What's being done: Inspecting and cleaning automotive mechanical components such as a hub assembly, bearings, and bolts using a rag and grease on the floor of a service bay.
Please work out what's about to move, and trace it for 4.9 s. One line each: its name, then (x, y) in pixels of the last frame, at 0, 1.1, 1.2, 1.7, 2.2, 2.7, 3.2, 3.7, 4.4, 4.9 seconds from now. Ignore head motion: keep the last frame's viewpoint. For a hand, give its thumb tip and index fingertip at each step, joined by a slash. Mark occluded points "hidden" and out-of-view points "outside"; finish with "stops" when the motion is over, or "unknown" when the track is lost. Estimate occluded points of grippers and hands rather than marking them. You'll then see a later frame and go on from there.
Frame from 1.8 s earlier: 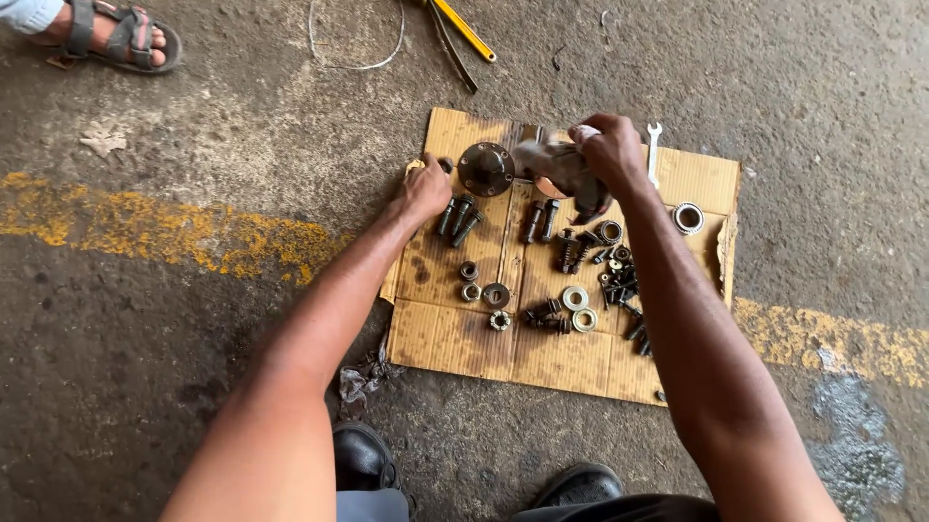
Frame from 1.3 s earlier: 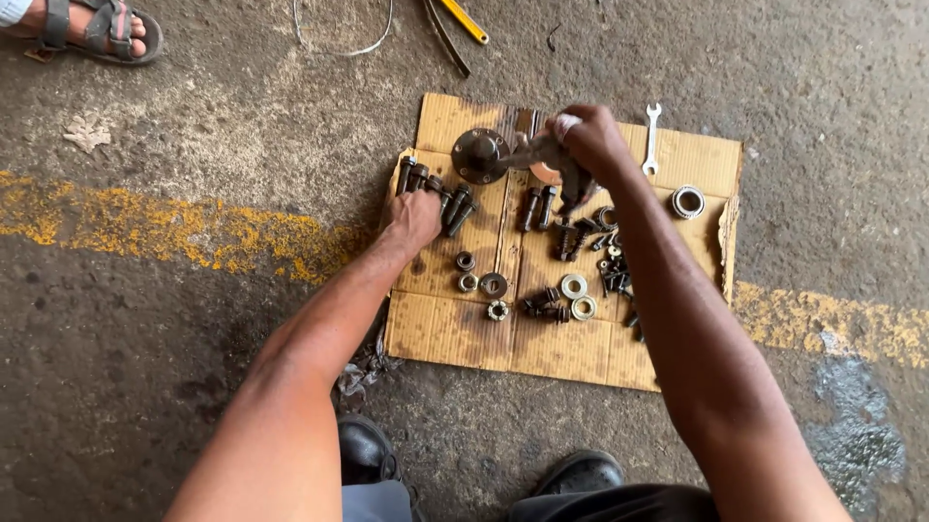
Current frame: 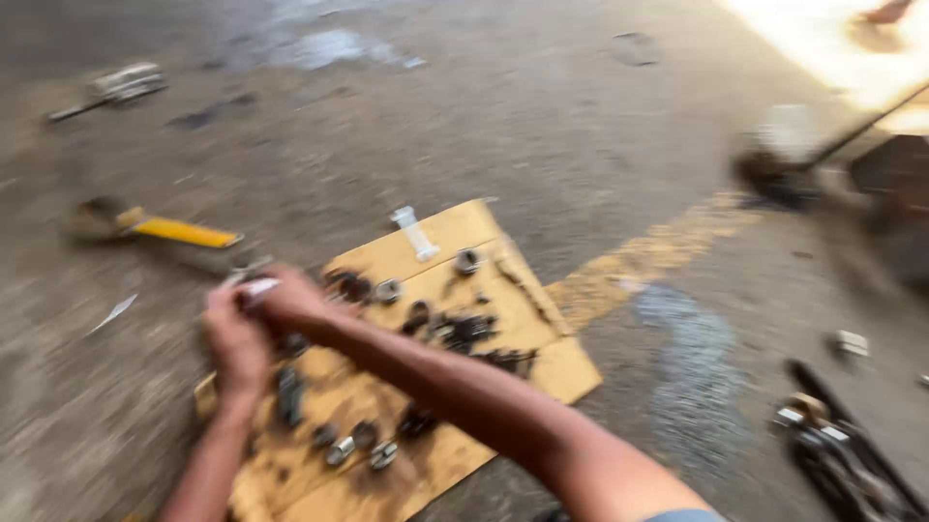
dirty patterned rag: (261, 287) (240, 288) (280, 316) (262, 272) (276, 290) (286, 307) (282, 257) (323, 306) (346, 354) (309, 350)
long dark hex bolt: hidden hidden hidden (207, 291) (230, 294) (224, 296) (251, 289) (256, 292) (266, 406) (268, 406)
left hand: (242, 295)/(251, 280) (223, 266)/(235, 273) (221, 267)/(237, 275) (251, 285)/(210, 257) (257, 286)/(250, 293) (252, 288)/(261, 295) (265, 290)/(263, 295) (277, 292)/(277, 303) (293, 412)/(286, 427) (286, 420)/(281, 438)
right hand: (241, 294)/(241, 295) (250, 292)/(235, 278) (248, 279)/(248, 280) (258, 241)/(245, 245) (252, 262)/(252, 266) (255, 270)/(246, 266) (271, 234)/(261, 237) (299, 254)/(293, 265) (307, 338)/(310, 335) (296, 332)/(296, 327)

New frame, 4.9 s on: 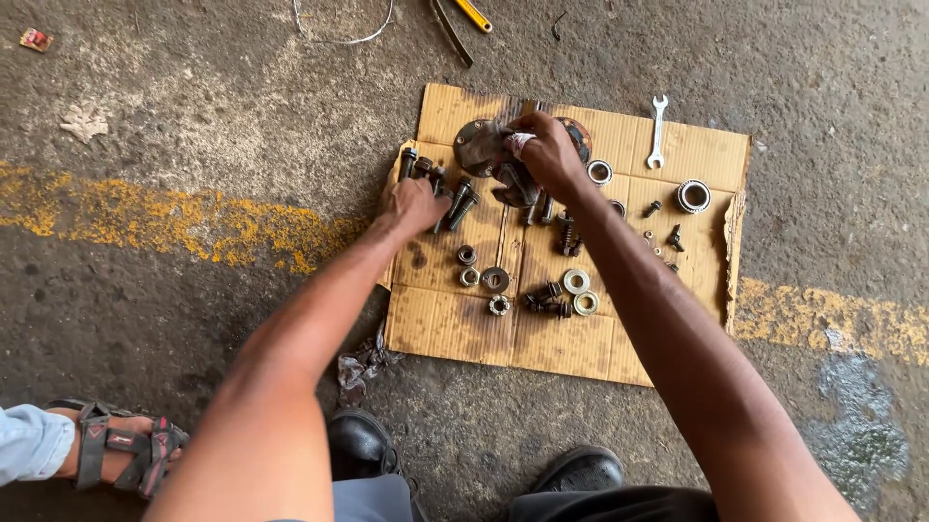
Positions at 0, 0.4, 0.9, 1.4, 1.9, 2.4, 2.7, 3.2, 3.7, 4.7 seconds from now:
dirty patterned rag: (508, 162) (510, 118) (506, 113) (516, 202) (495, 218) (502, 232) (511, 238) (513, 227) (530, 175) (549, 120)
long dark hex bolt: (436, 183) (436, 174) (438, 161) (439, 145) (432, 191) (433, 196) (440, 196) (425, 211) stops
steel hex bolt: (456, 213) (456, 213) (456, 213) (456, 213) (456, 213) (456, 213) (449, 211) (440, 209) (443, 197) (460, 137)
left hand: (437, 201)/(424, 212) (482, 160)/(476, 150) (488, 145)/(485, 157) (441, 163)/(441, 170) (432, 220)/(415, 198) (425, 227)/(412, 237) (450, 218)/(446, 215) (455, 241)/(448, 238) (510, 195)/(515, 189) (508, 132)/(519, 132)
right hand: (511, 137)/(510, 129) (506, 149)/(490, 121) (511, 134)/(500, 106) (524, 192)/(514, 185) (514, 211)/(497, 203) (513, 224)/(504, 211) (507, 206)/(499, 198) (515, 196)/(507, 187) (547, 140)/(528, 146) (572, 101)/(562, 76)

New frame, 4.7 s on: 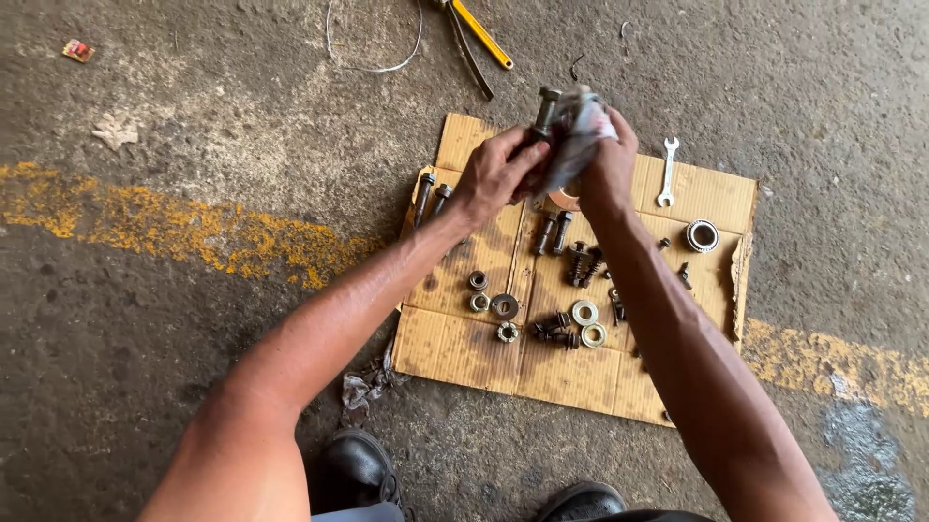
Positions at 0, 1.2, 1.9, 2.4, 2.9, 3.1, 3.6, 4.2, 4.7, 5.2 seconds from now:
dirty patterned rag: (572, 142) (551, 148) (554, 139) (561, 142) (554, 135) (531, 131) (537, 161) (539, 160) (564, 149) (502, 196)
steel hex bolt: (546, 113) (524, 145) (541, 140) (537, 143) (532, 146) (532, 134) (532, 105) (544, 124) (500, 143) (486, 138)
left hand: (538, 147)/(546, 149) (523, 147)/(519, 137) (532, 147)/(527, 167) (545, 137)/(535, 174) (519, 125)/(522, 158) (503, 114)/(512, 146) (518, 120)/(516, 145) (518, 113)/(519, 118) (483, 109)/(488, 112) (485, 120)/(482, 139)
right hand: (595, 126)/(587, 103) (590, 117)/(570, 108) (579, 98)/(566, 78) (595, 108)/(573, 100) (580, 99)/(556, 93) (526, 142)/(520, 107) (558, 120)/(543, 129) (534, 131)/(547, 123) (581, 110)/(563, 113) (502, 148)/(498, 181)

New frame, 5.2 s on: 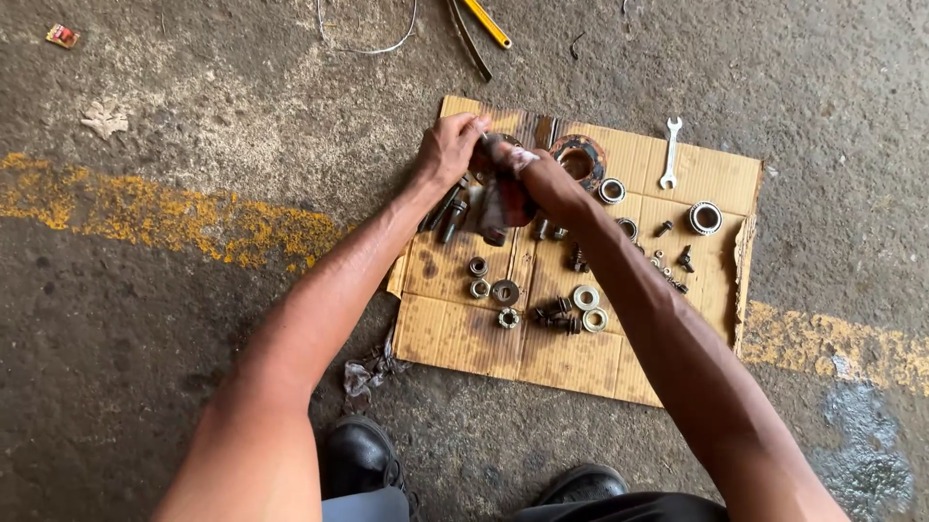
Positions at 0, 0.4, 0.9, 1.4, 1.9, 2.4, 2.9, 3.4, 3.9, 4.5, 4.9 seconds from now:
dirty patterned rag: (504, 196) (546, 225) (539, 202) (534, 184) (541, 145) (562, 123) (525, 138) (548, 154) (550, 149) (580, 145) (556, 121)
steel hex bolt: (485, 139) (468, 184) hidden hidden hidden hidden hidden hidden hidden hidden hidden
thick steel hex bolt: (473, 220) (473, 220) (487, 195) (493, 194) (507, 167) (532, 119) (530, 127) (528, 135) (526, 143) (559, 148) (567, 102)
left hand: (485, 117)/(482, 137) (467, 188)/(454, 196) (466, 214)/(472, 206) (476, 198)/(475, 201) (520, 157)/(525, 171) (517, 109)/(525, 112) (499, 124)/(522, 133) (521, 129)/(531, 121) (510, 113)/(524, 122) (555, 131)/(568, 158) (533, 118)/(542, 147)
right hand: (503, 146)/(499, 180) (549, 189)/(541, 195) (546, 181)/(539, 166) (561, 164)/(548, 156) (551, 153)/(552, 141) (582, 115)/(576, 103) (525, 150)/(518, 139) (570, 120)/(560, 109) (573, 124)/(551, 122) (622, 107)/(602, 107) (562, 147)/(549, 125)

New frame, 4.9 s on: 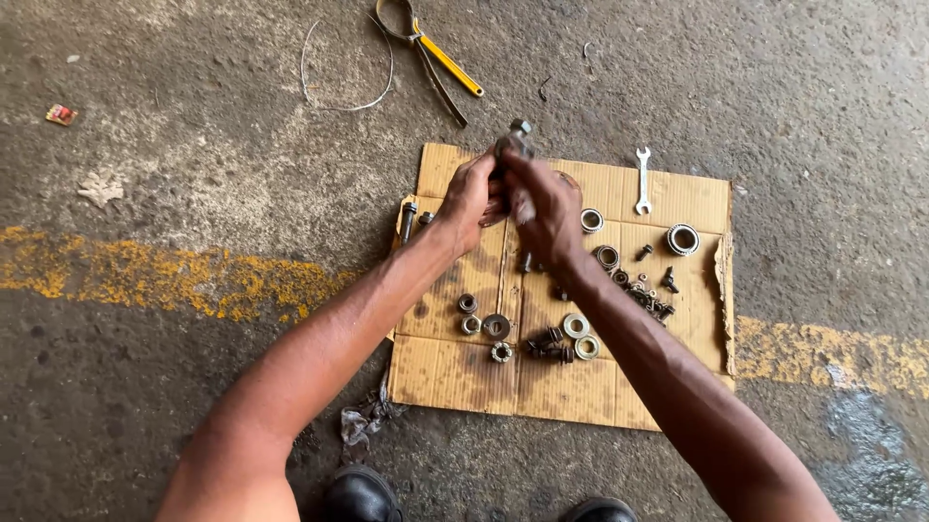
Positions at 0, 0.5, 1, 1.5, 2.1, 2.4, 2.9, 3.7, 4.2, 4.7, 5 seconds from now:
dirty patterned rag: (512, 152) (529, 162) (530, 175) (506, 175) (502, 208) (533, 176) (511, 220) (515, 222) (509, 239) (521, 176) (491, 213)
thick steel hex bolt: (518, 135) (514, 159) (505, 165) (497, 171) (511, 153) (477, 160) (493, 186) (504, 190) (489, 199) (505, 214) (492, 171)
left hand: (494, 152)/(504, 176) (499, 158)/(510, 183) (512, 183)/(509, 184) (496, 170)/(494, 182) (510, 154)/(501, 173) (476, 143)/(490, 156) (488, 139)/(495, 150) (488, 134)/(498, 136) (467, 146)/(482, 151) (506, 169)/(500, 198) (488, 185)/(494, 202)
right hand: (520, 174)/(506, 155) (536, 139)/(525, 133) (527, 164)/(528, 172) (512, 192)/(504, 169) (507, 184)/(511, 179) (566, 146)/(551, 150) (520, 172)/(509, 183) (516, 156)/(509, 163) (503, 184)/(490, 195) (529, 176)/(519, 158) (494, 192)/(489, 186)

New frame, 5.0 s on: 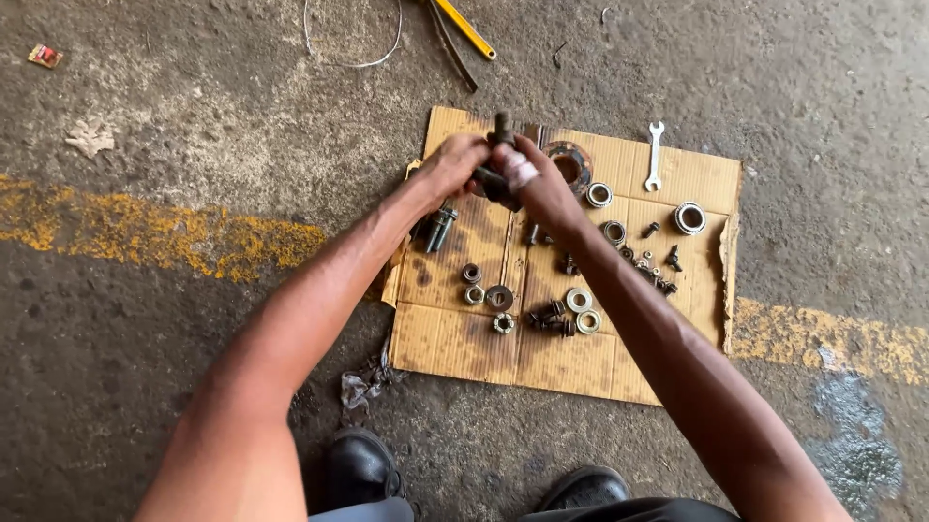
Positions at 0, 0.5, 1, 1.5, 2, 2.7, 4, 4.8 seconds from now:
dirty patterned rag: (498, 177) (477, 150) (426, 189) (472, 214) (508, 257) (484, 272) (506, 182) (497, 220)
thick steel hex bolt: (502, 130) (464, 193) (472, 241) (472, 243) (472, 244) (472, 238) hidden hidden
left hand: (497, 146)/(502, 164) (453, 117)/(449, 129) (431, 115)/(426, 136) (470, 165)/(483, 174) (434, 239)/(446, 203) (462, 244)/(455, 214) (503, 173)/(509, 158) (501, 196)/(505, 205)
right hand: (503, 154)/(497, 147) (480, 196)/(480, 222) (480, 263)/(474, 261) (479, 195)/(462, 207) (503, 245)/(494, 240) (493, 256)/(486, 236) (527, 155)/(501, 161) (517, 244)/(501, 237)

